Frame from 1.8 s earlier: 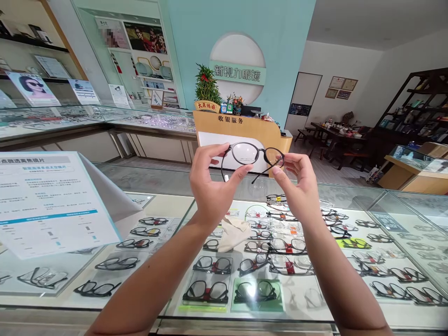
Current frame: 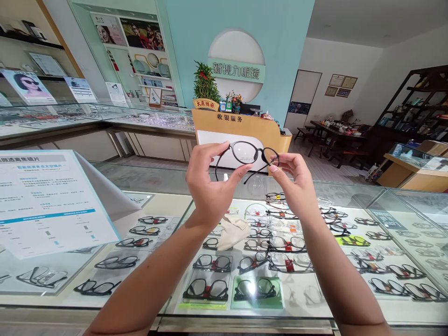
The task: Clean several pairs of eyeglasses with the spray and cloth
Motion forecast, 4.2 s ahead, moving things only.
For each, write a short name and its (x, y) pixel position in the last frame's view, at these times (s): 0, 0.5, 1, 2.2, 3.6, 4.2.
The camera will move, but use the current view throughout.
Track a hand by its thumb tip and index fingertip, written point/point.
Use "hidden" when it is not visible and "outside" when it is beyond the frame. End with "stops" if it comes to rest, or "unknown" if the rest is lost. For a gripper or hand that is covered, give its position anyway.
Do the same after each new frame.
right hand: (270, 167)/(277, 160) (274, 165)/(289, 151) (277, 164)/(290, 150) (276, 163)/(284, 153) (275, 166)/(286, 151) (272, 173)/(285, 149)

